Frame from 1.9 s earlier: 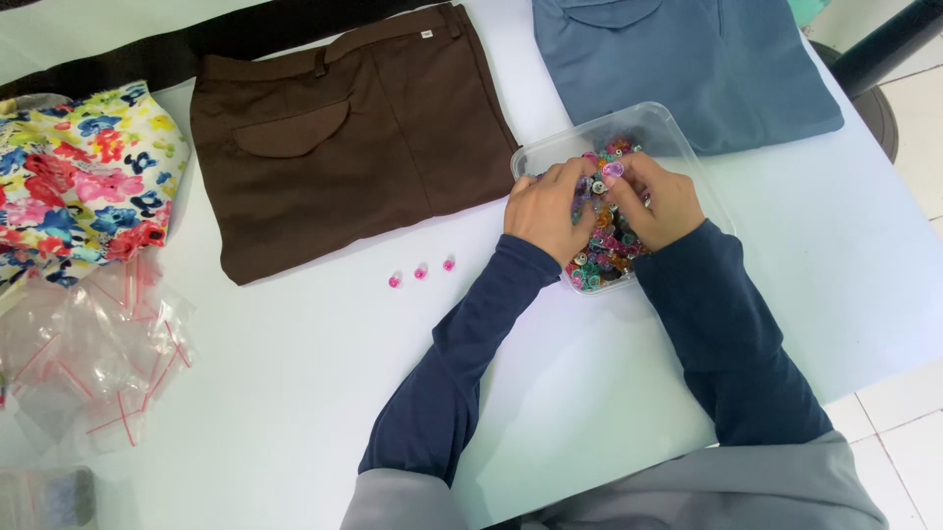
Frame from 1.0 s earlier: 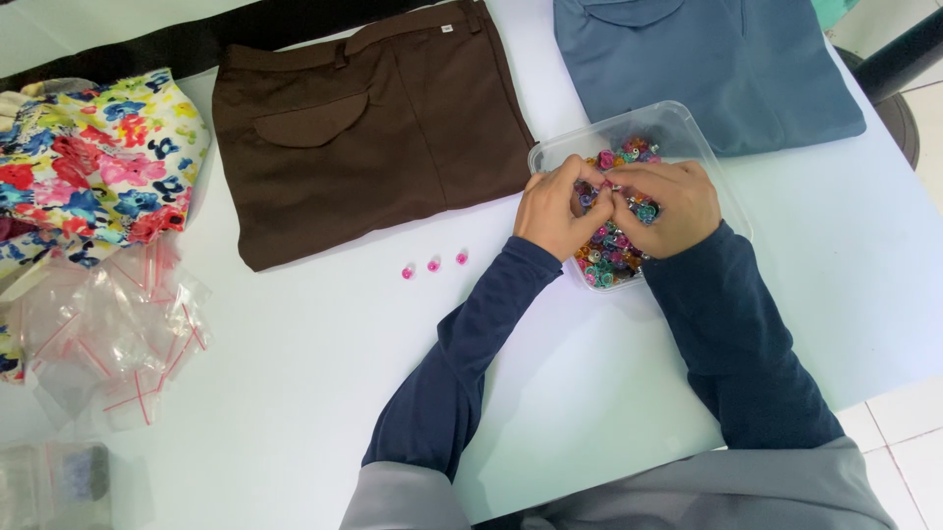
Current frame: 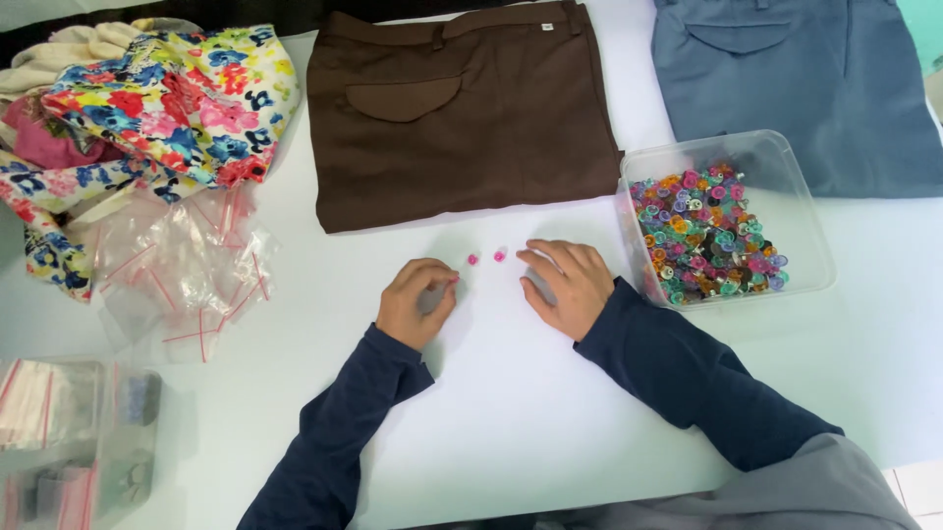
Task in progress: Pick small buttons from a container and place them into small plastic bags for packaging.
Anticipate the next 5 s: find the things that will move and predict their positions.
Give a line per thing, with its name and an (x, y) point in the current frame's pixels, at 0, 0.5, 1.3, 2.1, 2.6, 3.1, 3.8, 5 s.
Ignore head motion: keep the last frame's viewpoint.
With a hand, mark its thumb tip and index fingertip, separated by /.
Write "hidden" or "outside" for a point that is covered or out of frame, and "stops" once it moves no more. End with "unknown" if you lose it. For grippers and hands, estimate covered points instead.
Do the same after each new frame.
small pink button: (533, 247) (438, 262) stops
left hand: (451, 287)/(455, 278) (442, 268)/(443, 258) (452, 274)/(447, 247) (472, 267)/(464, 256) (445, 273)/(448, 257) (448, 275)/(448, 249) (670, 273)/(682, 257) (660, 258)/(655, 254)
right hand: (523, 277)/(519, 255) (519, 259)/(512, 237) (503, 267)/(501, 243) (490, 263)/(489, 249) (523, 261)/(512, 242) (518, 261)/(511, 237) (682, 250)/(683, 237) (687, 263)/(686, 249)

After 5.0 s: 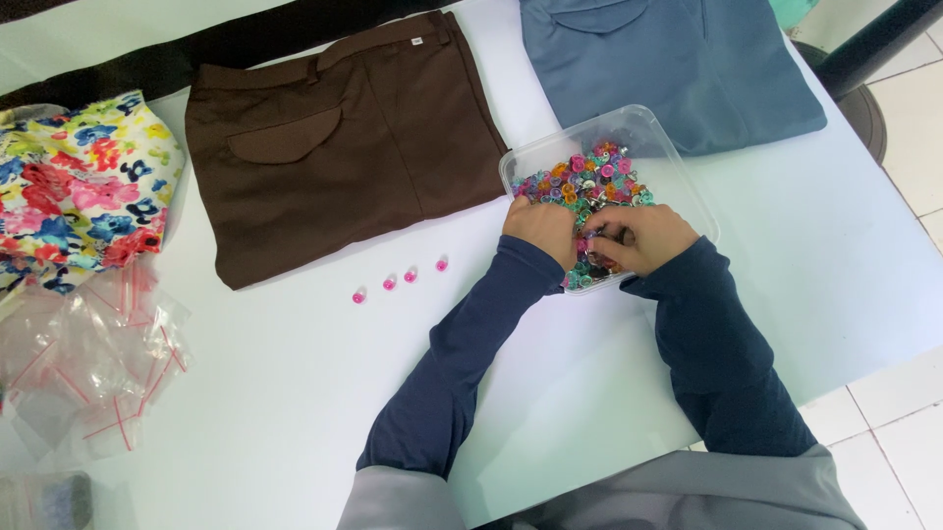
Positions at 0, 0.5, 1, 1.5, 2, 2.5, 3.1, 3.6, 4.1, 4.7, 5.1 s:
small pink button: hidden hidden hidden hidden hidden hidden (590, 208) (556, 227) (435, 268) (327, 305) (325, 307)
left hand: (566, 243)/(562, 240) (572, 271)/(563, 252) (568, 260)/(561, 258) (574, 241)/(573, 223) (563, 242)/(560, 246) (568, 239)/(559, 247) (580, 219)/(584, 205) (545, 240)/(554, 232) (391, 347)/(389, 345) (327, 314)/(322, 300) (331, 316)/(326, 302)
right hand: (590, 244)/(588, 230) (583, 247)/(577, 229) (590, 249)/(586, 241) (597, 230)/(592, 221) (588, 240)/(588, 229) (584, 248)/(591, 241) (589, 201)/(595, 203) (554, 233)/(556, 227) (426, 342)/(424, 329) (371, 295)/(367, 285) (378, 297)/(369, 281)

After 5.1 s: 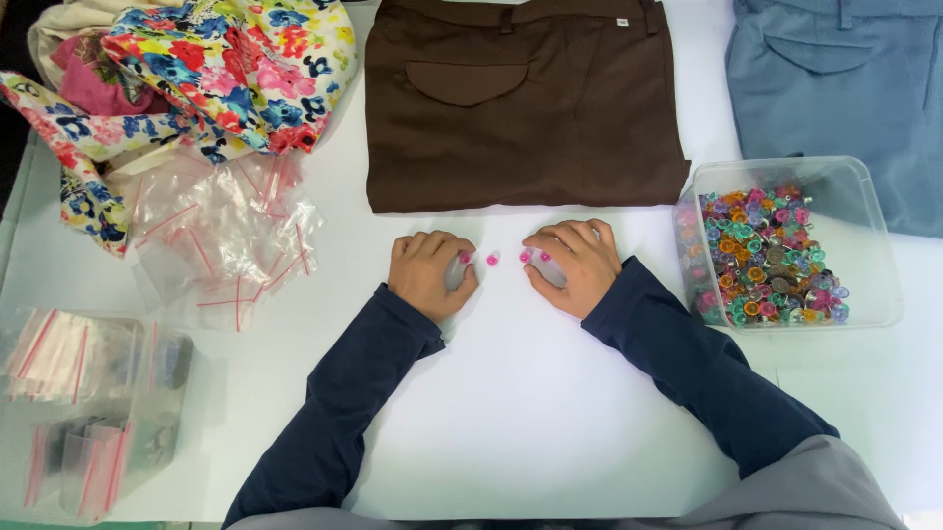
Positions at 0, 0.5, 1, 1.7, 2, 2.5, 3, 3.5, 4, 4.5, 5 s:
left hand: (471, 268)/(470, 253) (492, 265)/(486, 254) (517, 272)/(510, 245) (526, 268)/(522, 244) (496, 262)/(496, 250) (500, 268)/(501, 239) (631, 329)/(641, 305) (728, 284)/(724, 259) (722, 274)/(737, 248) (721, 268)/(726, 239) (758, 254)/(770, 214)
right hand: (527, 265)/(526, 247) (550, 261)/(552, 251) (571, 264)/(568, 241) (563, 267)/(567, 241) (556, 261)/(557, 247) (559, 262)/(562, 233) (653, 341)/(638, 344) (777, 252)/(783, 220) (729, 285)/(753, 220) (743, 269)/(748, 234) (772, 246)/(780, 217)

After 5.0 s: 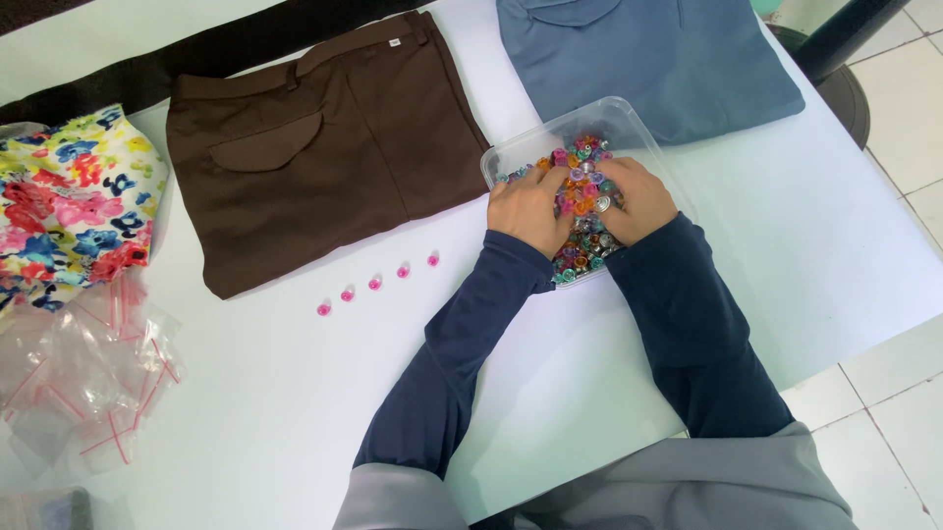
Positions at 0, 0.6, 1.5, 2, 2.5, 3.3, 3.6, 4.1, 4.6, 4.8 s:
small pink button: hidden hidden (579, 198) (566, 179) (428, 330) (408, 299) stops
left hand: (571, 210)/(565, 172) (553, 201)/(573, 179) (576, 213)/(574, 182) (560, 191)/(561, 178) (420, 335)/(420, 331) (394, 311)/(394, 304) (394, 310)/(393, 303) (390, 313)/(386, 297) (470, 303)/(463, 281) (551, 237)/(541, 198)
right hand: (592, 196)/(586, 168) (587, 189)/(586, 175) (583, 186)/(582, 165) (567, 187)/(574, 182) (419, 341)/(421, 331) (400, 301)/(399, 298) (401, 303)/(399, 299) (407, 304)/(400, 291) (499, 284)/(466, 290) (591, 209)/(562, 198)

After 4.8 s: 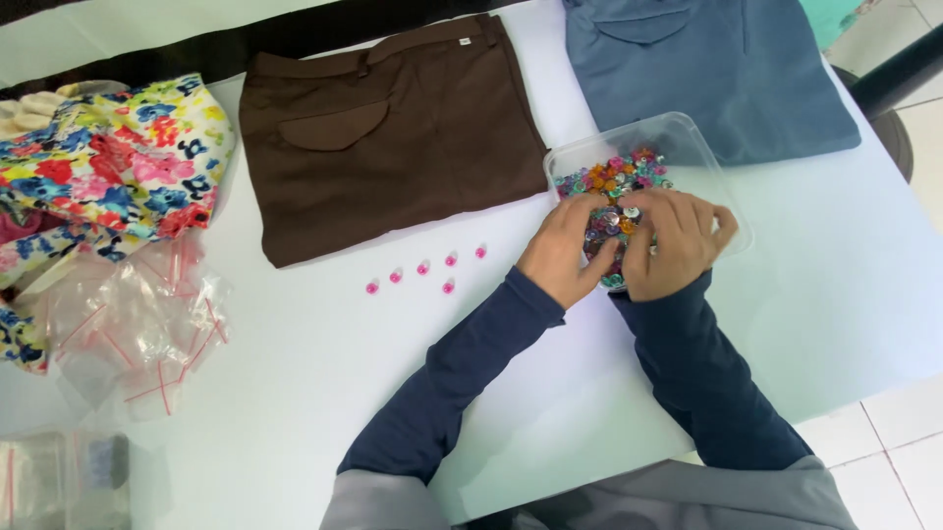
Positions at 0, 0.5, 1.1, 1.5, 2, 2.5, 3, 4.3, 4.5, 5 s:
small pink button: hidden hidden hidden hidden (658, 212) (658, 216) (656, 222) (488, 325) (453, 321) (426, 299)
left hand: (611, 239)/(607, 200) (595, 242)/(595, 251) (612, 221)/(603, 225) (622, 215)/(621, 200) (629, 213)/(626, 176) (642, 226)/(627, 201) (643, 221)/(640, 202) (483, 331)/(485, 324) (450, 324)/(448, 324) (428, 304)/(427, 293)
right hand: (655, 215)/(628, 202) (612, 257)/(614, 225) (615, 246)/(620, 211) (641, 201)/(641, 190) (667, 193)/(646, 187) (668, 196)/(659, 167) (672, 220)/(656, 166) (487, 327)/(488, 322) (454, 321)/(456, 315) (457, 297)/(449, 284)

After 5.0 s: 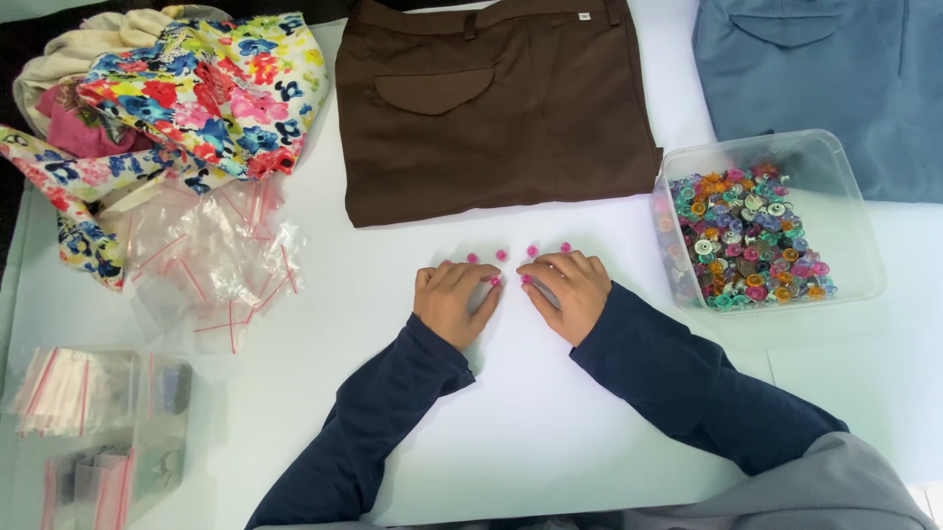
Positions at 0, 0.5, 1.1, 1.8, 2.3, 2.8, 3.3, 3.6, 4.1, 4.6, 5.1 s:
small clear zip bag with red strip: hidden hidden hidden hidden (276, 249) (281, 255) (347, 275) (430, 311) (476, 300) (451, 275) (463, 292)
left hand: (495, 287)/(496, 276) (495, 286)/(490, 273) (476, 327)/(463, 302) (295, 282)/(259, 260) (282, 256)/(277, 243) (288, 258)/(262, 248) (363, 289)/(360, 292) (442, 325)/(433, 299) (495, 307)/(488, 264) (481, 297)/(463, 269) (475, 292)/(459, 271)
right hand: (527, 286)/(522, 270) (528, 285)/(523, 269) (478, 343)/(473, 331) (312, 297)/(277, 271) (296, 262)/(274, 245) (300, 236)/(291, 239) (381, 274)/(362, 257) (462, 298)/(440, 296) (485, 287)/(476, 289) (474, 305)/(487, 273) (472, 293)/(482, 282)

